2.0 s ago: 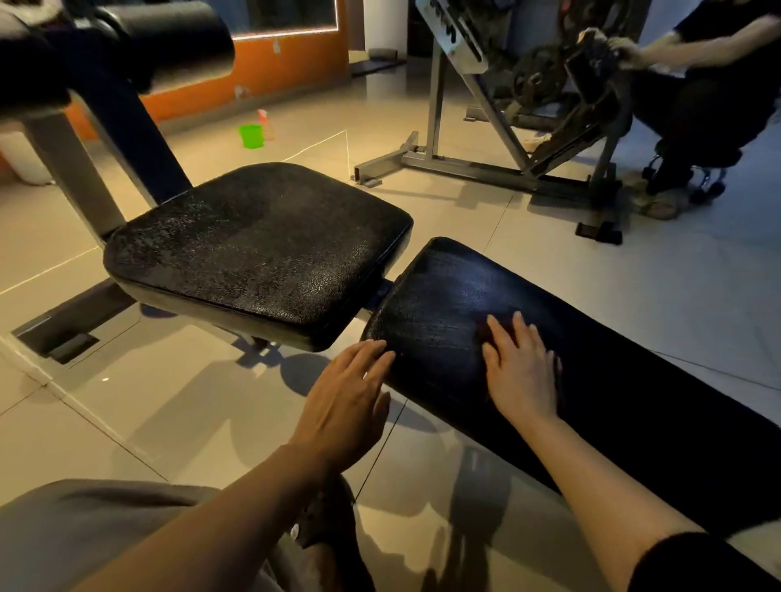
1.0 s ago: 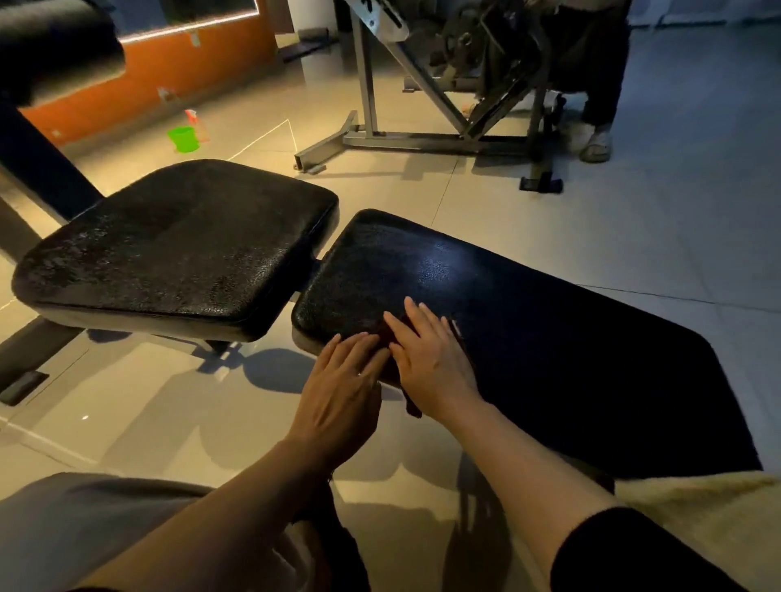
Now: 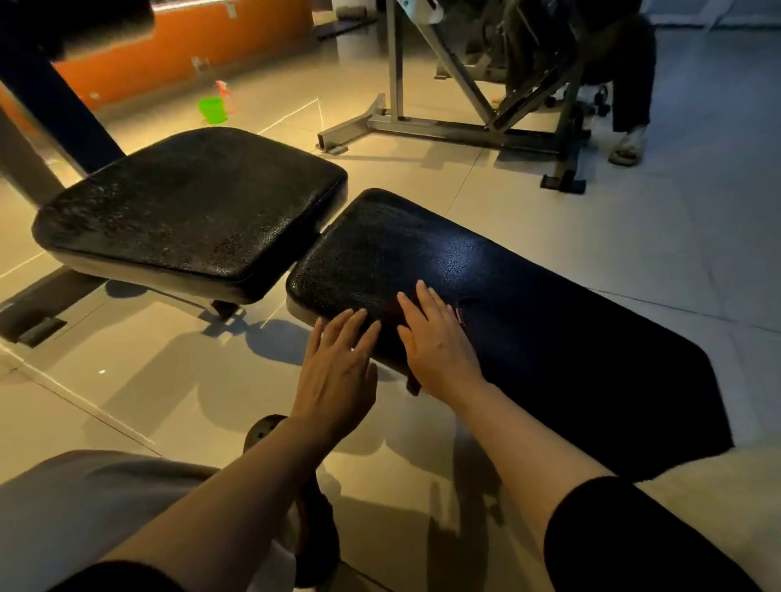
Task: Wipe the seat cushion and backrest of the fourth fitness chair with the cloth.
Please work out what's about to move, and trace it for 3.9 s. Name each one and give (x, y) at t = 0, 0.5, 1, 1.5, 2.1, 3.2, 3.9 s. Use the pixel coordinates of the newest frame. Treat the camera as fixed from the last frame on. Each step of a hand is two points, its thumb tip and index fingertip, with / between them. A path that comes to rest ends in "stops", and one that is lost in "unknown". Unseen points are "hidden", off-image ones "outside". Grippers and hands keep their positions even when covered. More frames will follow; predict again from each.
dark red cloth: (430, 336) (474, 311) (503, 291) (503, 339) (378, 294) (346, 259) (356, 233)
left hand: (373, 365)/(376, 321) (481, 345)/(478, 310) (480, 301)/(474, 255) (469, 351)/(480, 321) (341, 360)/(339, 314) (329, 289)/(317, 254) (339, 230)/(337, 215)
right hand: (403, 322)/(405, 287) (484, 298)/(477, 277) (510, 324)/(516, 301) (488, 362)/(503, 320) (357, 309)/(376, 265) (343, 246)/(337, 222) (342, 215)/(334, 196)

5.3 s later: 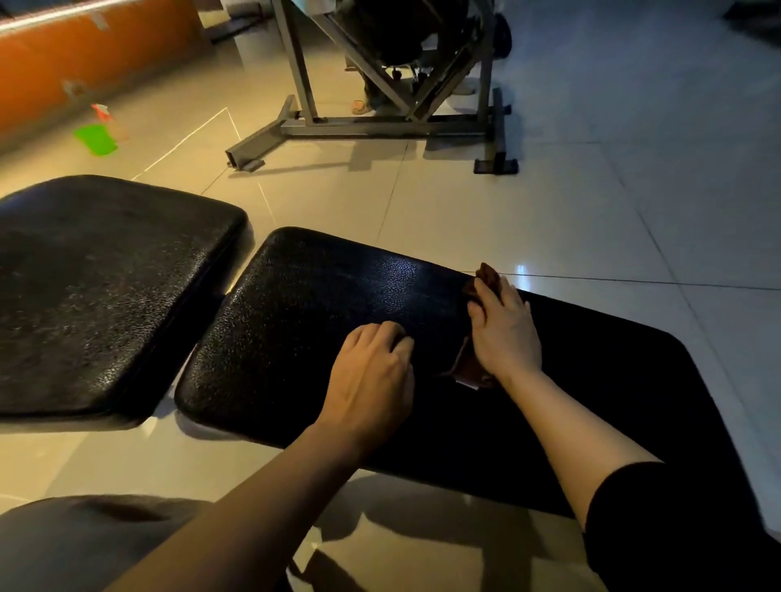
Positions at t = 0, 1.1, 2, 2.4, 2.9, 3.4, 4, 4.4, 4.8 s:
dark red cloth: (480, 323) (243, 296) (354, 357) (176, 357) (431, 403) (613, 460) (643, 474) (724, 501) (731, 489)
left hand: (406, 365)/(405, 350) (254, 378)/(248, 358) (230, 475)/(219, 414) (207, 489)/(187, 429) (381, 523)/(399, 463) (521, 534)/(525, 466) (688, 562)/(654, 487) (770, 585)/(733, 552) outside/(739, 520)
right hand: (475, 301)/(479, 277) (244, 322)/(233, 288) (337, 368)/(342, 328) (173, 390)/(170, 352) (425, 430)/(424, 387) (622, 480)/(605, 433) (674, 526)/(636, 463) (774, 539)/(730, 497) (765, 514)/(725, 472)

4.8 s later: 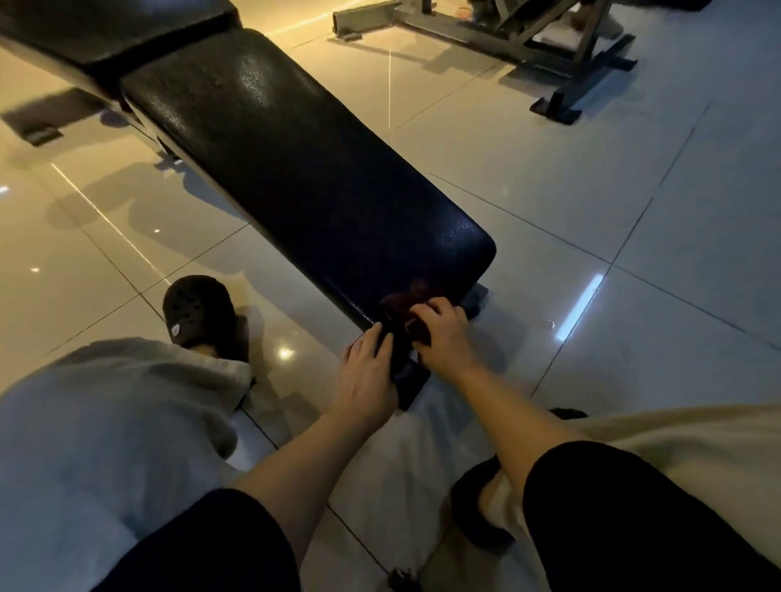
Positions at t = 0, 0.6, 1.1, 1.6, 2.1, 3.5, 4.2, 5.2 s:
dark red cloth: (410, 315) (442, 369) (427, 356) (427, 368) (430, 360) (493, 268) (417, 379) (448, 303)
left hand: (392, 370)/(389, 321) (421, 395)/(398, 348) (425, 383)/(405, 333) (418, 384)/(404, 336) (415, 386)/(400, 341) (453, 359)/(442, 307) (415, 381)/(387, 350) (458, 350)/(434, 308)
right hand: (419, 339)/(417, 307) (454, 372)/(438, 337) (427, 376)/(425, 355) (433, 364)/(429, 351) (433, 364)/(432, 349) (495, 279)/(493, 258) (420, 366)/(413, 361) (468, 305)/(442, 296)

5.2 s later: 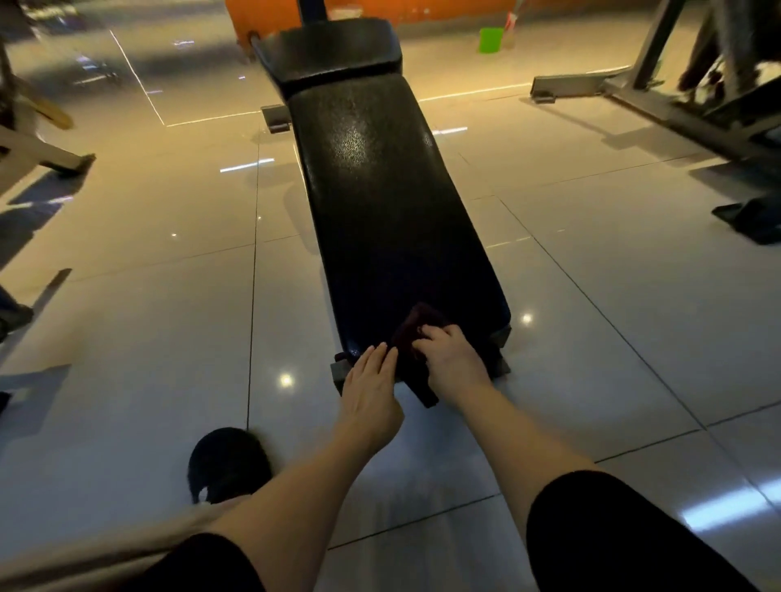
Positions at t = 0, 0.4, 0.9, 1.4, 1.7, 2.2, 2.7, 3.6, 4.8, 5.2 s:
dark red cloth: (416, 342) (456, 322) (502, 302) (498, 308) (537, 286) (533, 285) (504, 274) (509, 288) (503, 266) (498, 262)
left hand: (390, 386)/(390, 336) (416, 371)/(414, 322) (467, 363)/(454, 320) (514, 341)/(485, 312) (527, 336)/(492, 308) (551, 311)/(510, 298) (543, 316)/(507, 295) (526, 313)/(492, 293) stops
right hand: (432, 353)/(416, 333) (472, 370)/(457, 348) (519, 325)/(502, 306) (516, 322)/(490, 316) (552, 285)/(533, 281) (543, 286)/(524, 281) (512, 276)/(499, 267) (511, 295)/(503, 285) (504, 269)/(501, 262) (504, 272)/(500, 262)

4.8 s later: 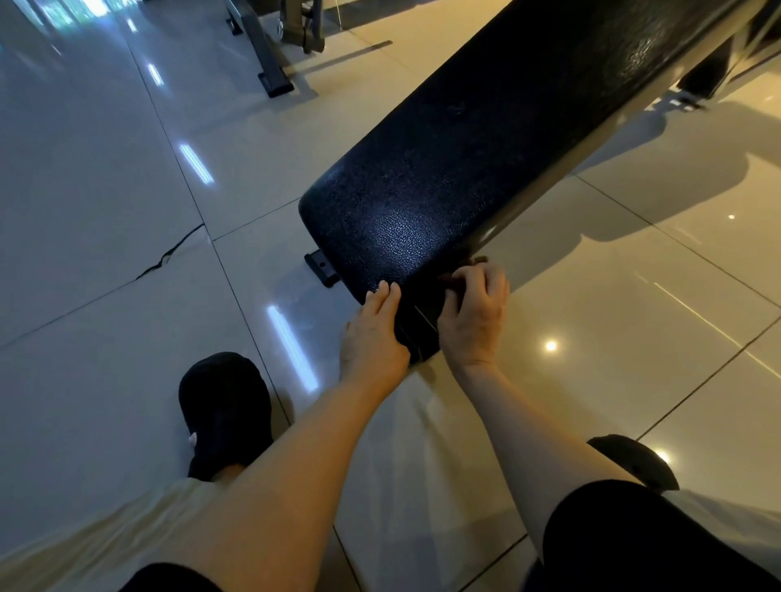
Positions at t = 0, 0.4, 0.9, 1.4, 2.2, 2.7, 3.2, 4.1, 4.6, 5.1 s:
dark red cloth: (453, 286) (460, 280) (464, 273) (447, 287) (468, 270) (475, 273) (504, 249) (528, 217) (529, 215) (543, 211)
left hand: (389, 337)/(391, 276) (390, 338)/(389, 276) (390, 339)/(389, 276) (358, 344)/(358, 291) (384, 338)/(388, 281) (417, 307)/(426, 254) (443, 283)/(448, 231) stops
right hand: (455, 292)/(455, 279) (457, 296)/(457, 280) (457, 277)/(463, 268) (431, 302)/(441, 289) (454, 267)/(469, 256) (475, 276)/(475, 263) (505, 249)/(510, 232) (517, 221)/(526, 210) (520, 224)/(523, 213) (528, 221)/(535, 209)

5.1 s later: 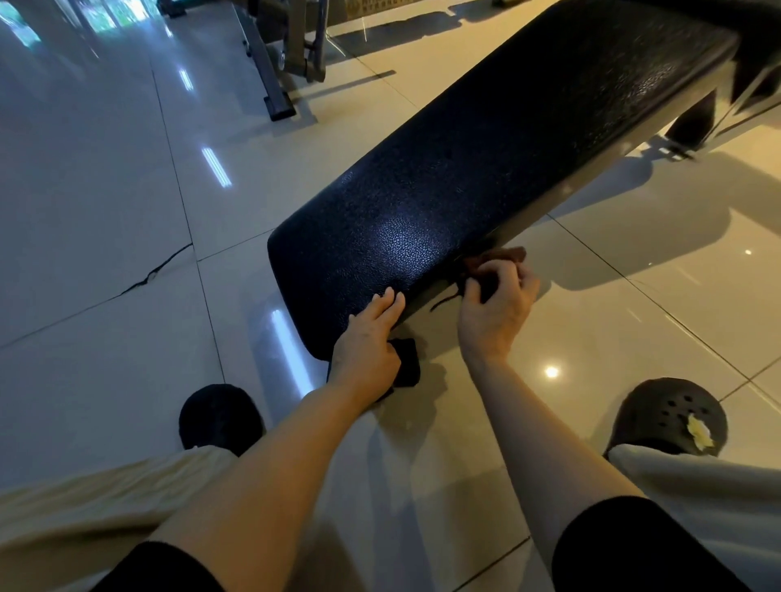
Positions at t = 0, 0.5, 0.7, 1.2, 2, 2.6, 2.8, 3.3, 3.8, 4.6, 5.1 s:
dark red cloth: (483, 275) (458, 298) (438, 307) (438, 309) (420, 300) (461, 279) (456, 294) (495, 257) (512, 257) (565, 240) (577, 197)
left hand: (379, 339)/(396, 285) (377, 339)/(397, 284) (377, 338)/(396, 285) (377, 338)/(396, 284) (381, 335)/(396, 282) (385, 337)/(392, 282) (400, 334)/(400, 283) (454, 276)/(445, 231) (430, 284)/(435, 247) (531, 232)/(522, 188) (523, 240)/(523, 176)
right hand: (470, 283)/(476, 272) (452, 309)/(456, 295) (428, 318)/(428, 304) (431, 318)/(433, 303) (414, 328)/(411, 317) (460, 305)/(451, 296) (461, 295)/(454, 286) (516, 236)/(504, 239) (516, 238)/(510, 235) (576, 214)/(572, 204) (571, 212)/(567, 198)

